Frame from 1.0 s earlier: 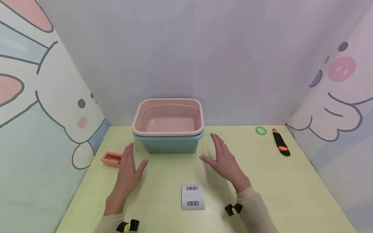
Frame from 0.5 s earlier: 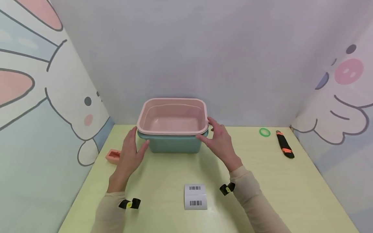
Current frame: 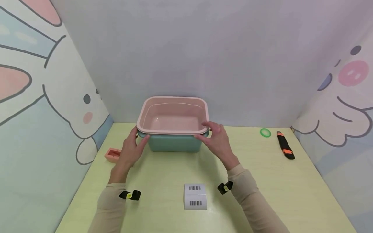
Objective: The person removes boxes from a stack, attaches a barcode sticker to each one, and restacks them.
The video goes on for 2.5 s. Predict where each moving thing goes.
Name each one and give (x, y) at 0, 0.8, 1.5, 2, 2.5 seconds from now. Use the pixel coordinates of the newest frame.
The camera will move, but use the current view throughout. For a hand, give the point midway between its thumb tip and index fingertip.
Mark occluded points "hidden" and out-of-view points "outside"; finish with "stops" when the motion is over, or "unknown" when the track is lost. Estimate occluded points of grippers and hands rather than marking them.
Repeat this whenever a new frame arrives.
pink plastic box: (173, 116) (174, 116) (174, 114) (176, 105) (193, 97)
right hand: (199, 131) (199, 134) (200, 131) (207, 120) (226, 113)

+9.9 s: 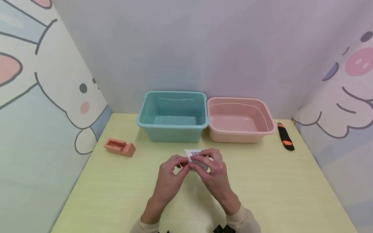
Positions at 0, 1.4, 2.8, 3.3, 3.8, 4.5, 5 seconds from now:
white barcode sticker: (195, 155) (206, 153) (207, 154) (197, 159) (201, 150) (194, 153) (191, 153)
white sticker backing sheet: (195, 160) (194, 164) (194, 170) (186, 162) stops
left hand: (192, 166) (188, 171) (191, 170) (199, 164) (196, 162) (186, 161) (180, 160)
right hand: (190, 164) (216, 151) (216, 153) (203, 158) (197, 162) (201, 158) (201, 158)

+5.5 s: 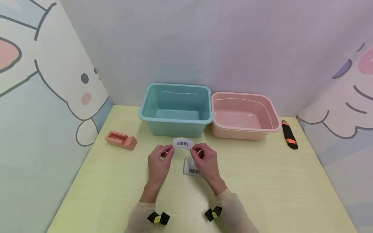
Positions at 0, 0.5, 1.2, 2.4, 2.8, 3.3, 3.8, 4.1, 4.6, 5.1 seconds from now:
white barcode sticker: (183, 144) (177, 135) (176, 131) stops
white sticker backing sheet: (191, 166) (191, 166) (191, 166) (191, 166) (191, 166) (191, 166) (191, 166) (191, 166) (201, 163) (197, 164)
left hand: (173, 149) (167, 140) (167, 136) (168, 133) (165, 133) (168, 132) (170, 142) (178, 153) (183, 165) (186, 166)
right hand: (192, 151) (185, 141) (183, 136) (177, 134) (173, 135) (179, 135) (199, 141) (207, 151) (207, 167) (204, 168)

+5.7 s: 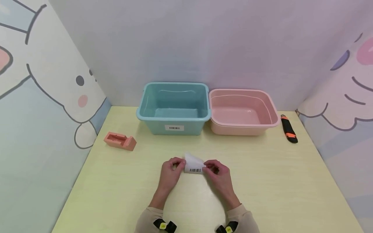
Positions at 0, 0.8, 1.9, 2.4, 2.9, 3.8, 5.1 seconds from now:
white barcode sticker: (195, 170) (195, 165) (206, 159) (203, 162) (204, 160) (221, 151) (242, 133)
white sticker backing sheet: (194, 164) (195, 162) (207, 167) stops
left hand: (185, 165) (182, 167) (189, 163) (193, 163) (194, 162) (213, 156) (235, 137)
right hand: (204, 169) (205, 172) (218, 164) (215, 164) (215, 163) (231, 158) (251, 138)

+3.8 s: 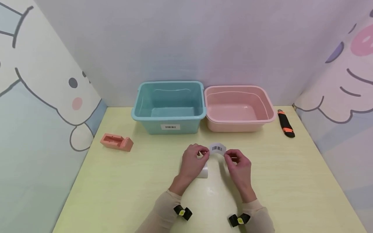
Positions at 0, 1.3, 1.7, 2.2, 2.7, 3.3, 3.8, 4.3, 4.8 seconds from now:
white barcode sticker: (217, 149) (239, 130) (238, 128) (238, 128) stops
left hand: (209, 154) (231, 134) (231, 133) (231, 132) (230, 132) (228, 132) (234, 131) stops
right hand: (227, 156) (248, 135) (248, 133) (248, 129) (243, 128) (232, 130) (247, 128) (245, 130) (244, 130)

